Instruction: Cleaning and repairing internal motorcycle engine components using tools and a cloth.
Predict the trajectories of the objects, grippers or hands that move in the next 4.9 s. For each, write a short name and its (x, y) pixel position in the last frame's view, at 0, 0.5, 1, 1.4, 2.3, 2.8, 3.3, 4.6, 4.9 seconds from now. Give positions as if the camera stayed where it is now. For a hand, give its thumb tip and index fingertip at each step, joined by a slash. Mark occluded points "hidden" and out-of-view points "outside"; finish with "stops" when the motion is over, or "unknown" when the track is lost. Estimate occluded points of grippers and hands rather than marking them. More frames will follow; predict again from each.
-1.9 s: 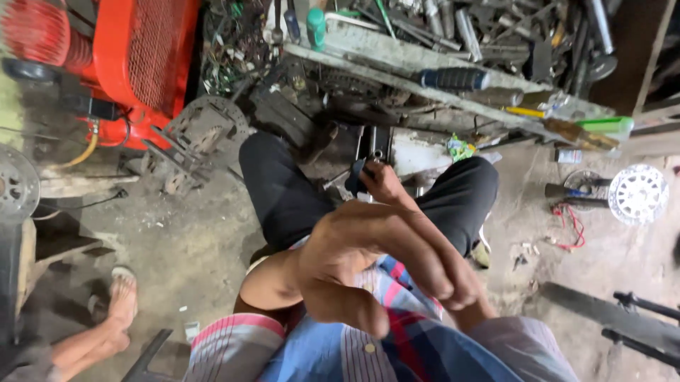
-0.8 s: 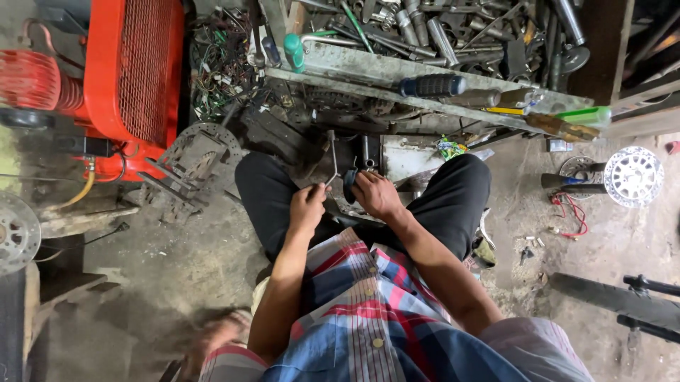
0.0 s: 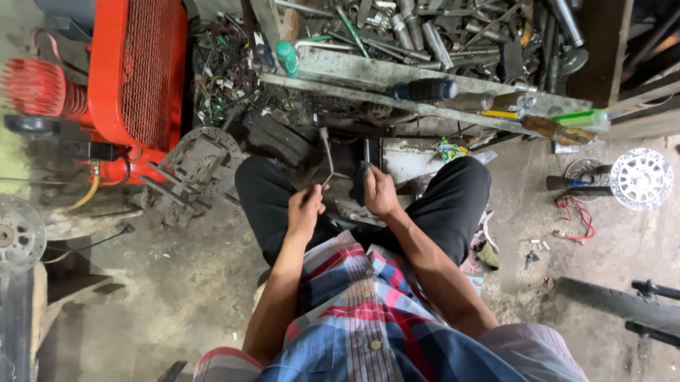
Y-shaped metal socket wrench: (331, 174) (330, 172) (314, 167) (331, 159) (340, 170) (314, 171) (326, 168) (351, 196) (356, 190)
dark blue cloth: (360, 183) (354, 186) (385, 181) (373, 156) (371, 163) (391, 164) (381, 171) (381, 187) (402, 182)
left hand: (319, 185)/(327, 189) (338, 174)/(340, 172) (316, 170)/(313, 169) (331, 169)/(328, 163) (353, 179)/(341, 178) (315, 168)/(318, 180) (319, 166)/(326, 186) (354, 210)/(346, 217) (362, 206)/(351, 215)
right hand: (367, 170)/(361, 176) (361, 178)/(355, 173) (410, 174)/(398, 169) (380, 176)/(375, 165) (376, 164)/(373, 164) (398, 154)/(391, 150) (390, 148)/(380, 150) (387, 173)/(385, 178) (420, 164)/(406, 163)

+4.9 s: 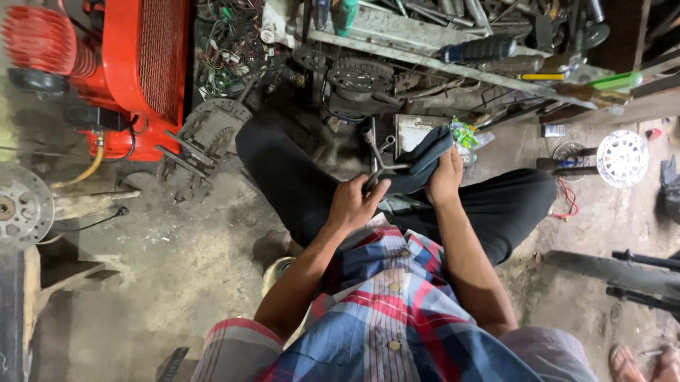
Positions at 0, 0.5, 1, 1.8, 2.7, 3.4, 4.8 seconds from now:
Y-shaped metal socket wrench: (381, 168) (382, 164) (365, 157) (372, 159) (395, 193) (369, 141) (362, 154)
dark blue cloth: (423, 161) (402, 172) (398, 173) (417, 162) (383, 195) (398, 180) (390, 170)
left hand: (388, 183)/(374, 193) (381, 173)/(370, 181) (367, 163)/(361, 176) (373, 163)/(360, 176) (406, 217)/(402, 183) (373, 151)/(362, 149) (358, 163)/(343, 175)
right hand: (442, 143)/(428, 142) (417, 150)/(405, 154) (405, 156)/(397, 155) (428, 133)/(404, 139) (383, 185)/(372, 175) (393, 164)/(387, 164) (388, 159)/(381, 161)

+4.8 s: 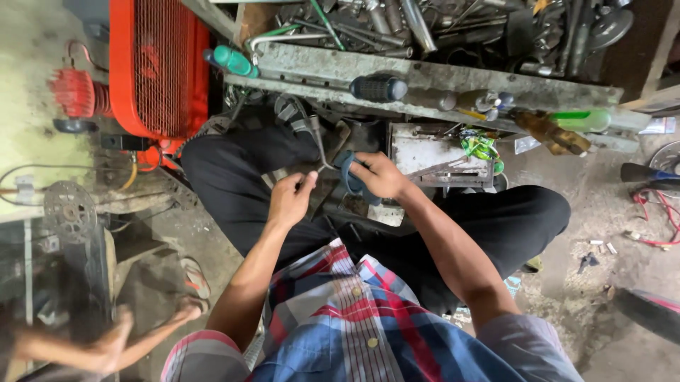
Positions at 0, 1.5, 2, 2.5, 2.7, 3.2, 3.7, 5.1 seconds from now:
Y-shaped metal socket wrench: (325, 166) (312, 158) (323, 172) (352, 191) (351, 192) (358, 195) (352, 191) (320, 186)
dark blue cloth: (355, 178) (357, 176) (367, 168) (366, 174) (366, 168) (371, 166) (372, 156) (355, 152)
left hand: (316, 175)/(311, 186) (303, 168)/(309, 185) (311, 180)/(315, 195) (340, 195)/(332, 202) (340, 196)/(330, 200) (346, 199)/(337, 197) (339, 194)/(332, 191) (323, 192)/(325, 195)
right hand: (349, 169)/(347, 170) (361, 162)/(352, 167) (365, 155)/(357, 161) (363, 156)/(354, 157) (367, 151)/(357, 150) (372, 151)/(364, 154) (375, 144)/(365, 144) (364, 170)/(356, 129)

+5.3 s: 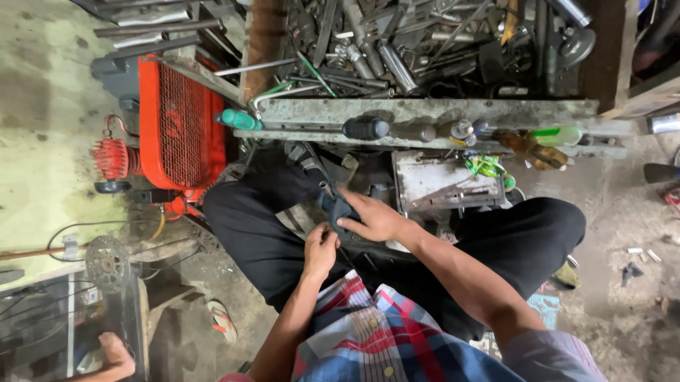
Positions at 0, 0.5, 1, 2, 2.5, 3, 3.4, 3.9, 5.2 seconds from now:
Y-shaped metal socket wrench: (328, 197) (331, 214) (337, 217) (327, 216) (329, 215) (340, 213) (332, 206) (339, 207) (337, 210)
dark blue cloth: (339, 211) (347, 208) (352, 217) (375, 185) (357, 198) (361, 197) (356, 183) (365, 187) (362, 189)
left hand: (337, 231)/(339, 233) (327, 226)/(333, 232) (348, 231)/(348, 235) (325, 229)/(328, 233) (326, 228)/(332, 230) (337, 226)/(342, 231) (324, 218)/(334, 223) (336, 226)/(334, 205) (341, 212)/(341, 206)
right hand: (343, 224)/(340, 185) (352, 220)/(355, 202) (355, 200)/(351, 204) (379, 180)/(379, 180) (360, 194)/(353, 184) (354, 189)/(357, 183) (356, 194)/(362, 178) (359, 180)/(364, 176) (360, 189)/(367, 184)

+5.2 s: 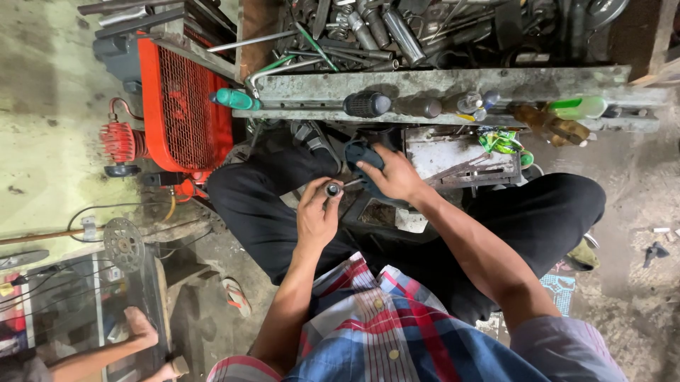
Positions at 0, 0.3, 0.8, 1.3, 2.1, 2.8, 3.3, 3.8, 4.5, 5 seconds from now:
Y-shaped metal socket wrench: (336, 188) (331, 186) (329, 185) (349, 179) (352, 189) (345, 189) (326, 194) (302, 194) (316, 190) (321, 192)
dark blue cloth: (363, 166) (368, 171) (355, 173) (365, 155) (360, 169) (358, 187) (361, 183) (362, 184) (361, 176) (359, 184)
left hand: (339, 190)/(340, 184) (325, 182)/(329, 178) (305, 184)/(313, 182) (336, 190)/(342, 184) (343, 195)/(338, 190) (333, 198)/(327, 193) (333, 190)/(324, 186) (300, 184)/(306, 199) (313, 186)/(322, 190) (320, 187)/(327, 192)
right hand: (360, 165)/(368, 159) (364, 162)/(367, 159) (362, 173)/(352, 168) (371, 159)/(365, 149) (365, 162)/(357, 157) (351, 199)/(356, 193) (357, 182)/(357, 180) (376, 173)/(359, 158) (371, 178)/(356, 162) (370, 187)/(361, 170)

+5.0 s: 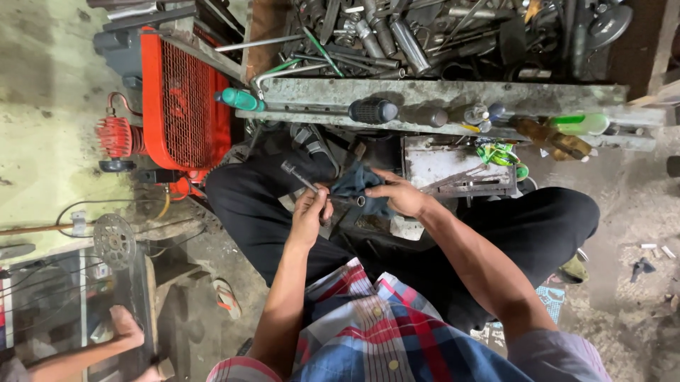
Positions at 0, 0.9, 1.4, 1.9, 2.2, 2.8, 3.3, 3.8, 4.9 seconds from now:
Y-shaped metal socket wrench: (323, 196) (316, 191) (303, 189) (307, 189) (308, 188) (315, 194) (317, 193) (321, 191) (386, 178)
dark blue cloth: (360, 190) (369, 195) (368, 179) (373, 178) (373, 181) (378, 179) (379, 179) (377, 189) (432, 168)
left hand: (322, 191)/(329, 196) (317, 188)/(323, 191) (307, 183)/(306, 184) (310, 184)/(306, 181) (312, 185)/(310, 185) (319, 188)/(315, 190) (323, 189)/(318, 191) (326, 185)/(321, 193) (385, 191)/(376, 188)
right hand: (371, 193)/(363, 176) (378, 188)/(363, 180) (371, 183)/(362, 164) (367, 190)/(361, 175) (371, 184)/(360, 165) (379, 177)/(371, 167) (380, 179)/(372, 167) (378, 200)/(373, 185) (436, 178)/(437, 160)

